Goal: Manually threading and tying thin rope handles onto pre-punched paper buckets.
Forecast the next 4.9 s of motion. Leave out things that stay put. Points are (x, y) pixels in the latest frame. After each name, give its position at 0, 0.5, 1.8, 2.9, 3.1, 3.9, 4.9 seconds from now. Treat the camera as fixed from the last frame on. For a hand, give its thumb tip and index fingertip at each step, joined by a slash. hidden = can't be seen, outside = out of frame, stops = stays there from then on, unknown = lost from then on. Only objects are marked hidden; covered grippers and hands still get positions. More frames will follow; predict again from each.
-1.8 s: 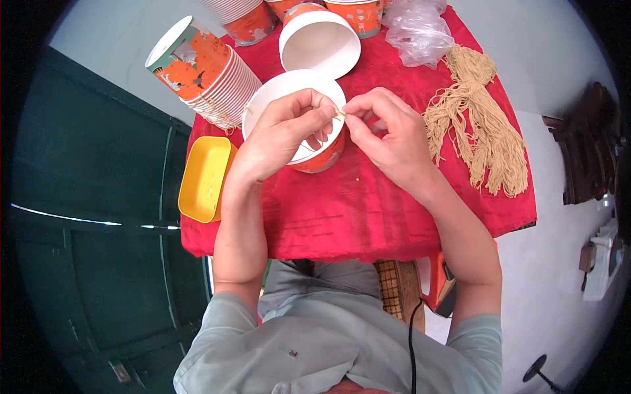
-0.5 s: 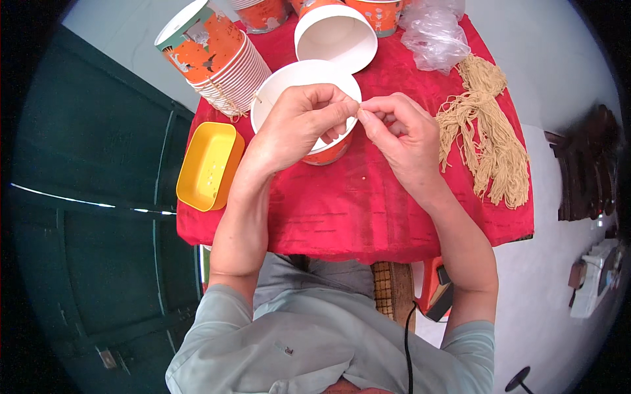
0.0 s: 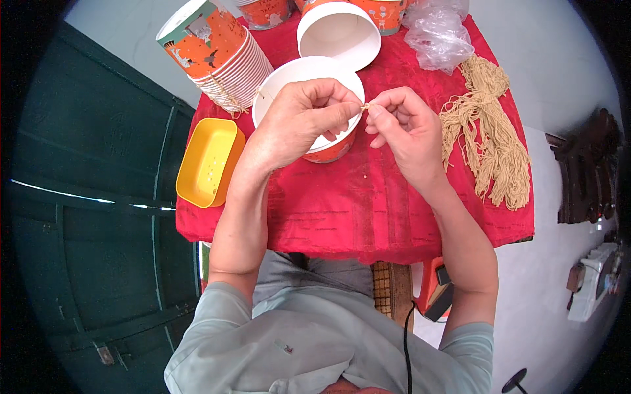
orange paper bucket with white interior: (311, 108) (309, 108) (310, 108) (299, 111) (300, 107) (328, 83) (337, 85)
thin tan rope handle: (364, 106) (359, 105) (359, 112) (352, 108) (353, 106) (341, 112) (325, 78)
left hand: (354, 107)/(356, 110) (340, 100)/(341, 106) (352, 103)/(348, 115) (340, 99)/(330, 102) (341, 97)/(333, 98) (348, 118)/(338, 111) (338, 124)/(338, 130)
right hand: (372, 107)/(371, 108) (378, 104)/(372, 107) (368, 112)/(369, 112) (373, 109)/(365, 111) (370, 110)/(364, 111) (356, 129)/(362, 120) (362, 120)/(370, 114)

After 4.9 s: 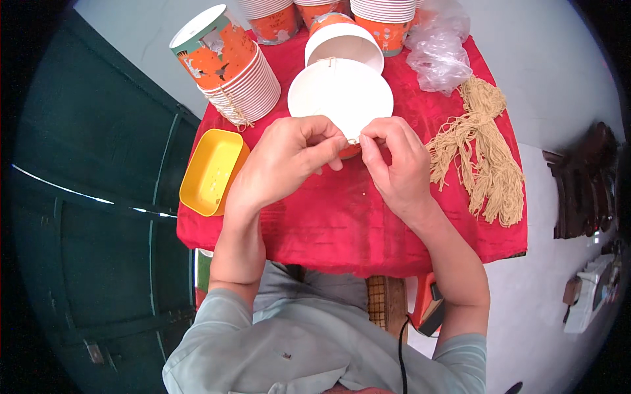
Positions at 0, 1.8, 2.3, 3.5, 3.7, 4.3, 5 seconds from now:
orange paper bucket with white interior: (341, 105) (363, 98) (357, 101) stops
thin tan rope handle: (330, 98) (366, 94) (357, 97) (346, 97) stops
left hand: (341, 143)/(341, 149) (353, 134)/(354, 138) (351, 132)/(347, 140) (346, 132)/(347, 140) (343, 128)/(344, 137) (343, 124)/(344, 137) (343, 139)/(347, 131)

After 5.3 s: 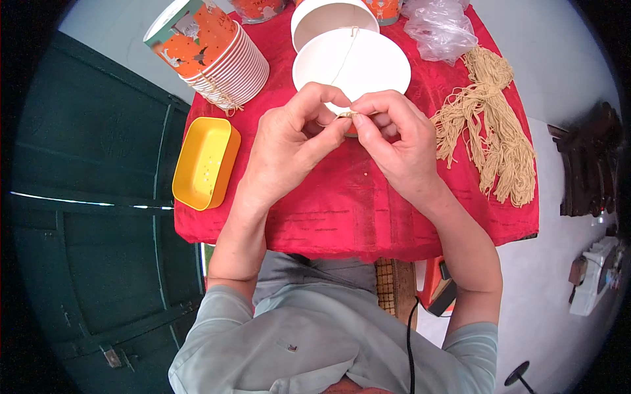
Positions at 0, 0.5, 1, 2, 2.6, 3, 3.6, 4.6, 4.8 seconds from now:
left hand: (344, 125)/(344, 105) (337, 120)/(338, 117) (337, 117)/(340, 115) (346, 116)/(347, 104) (332, 101)/(333, 90) (334, 107)/(337, 94) (340, 117)/(346, 95) (349, 133)/(344, 130) (340, 116)/(347, 118)

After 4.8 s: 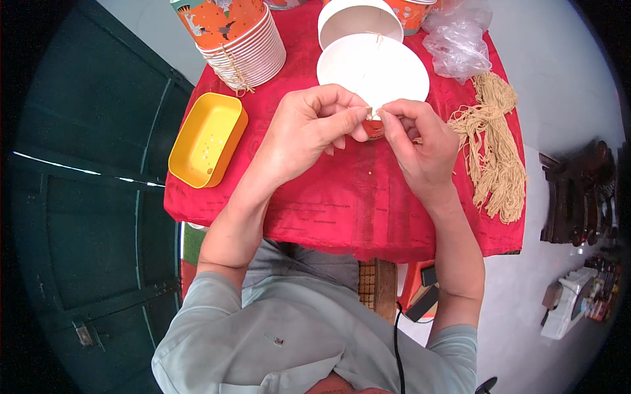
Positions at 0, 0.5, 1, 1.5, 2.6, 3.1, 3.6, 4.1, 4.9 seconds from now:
thin tan rope handle: (369, 72) (381, 73) (380, 70) (379, 71) (383, 69) (368, 67) stops
left hand: (362, 112)/(366, 116) (370, 119)/(377, 117) (366, 109)/(370, 106) (367, 109)/(369, 112) (374, 117)/(374, 107) (366, 106)/(367, 113) (364, 102)/(366, 109) (364, 100)/(367, 110) (367, 107)/(370, 111)

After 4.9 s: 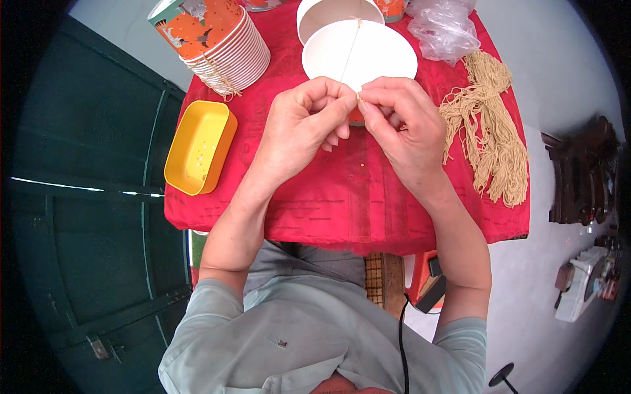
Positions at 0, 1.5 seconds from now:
left hand: (349, 98)/(354, 102) (340, 92)/(337, 90)
right hand: (365, 105)/(369, 96) (374, 106)/(382, 100)

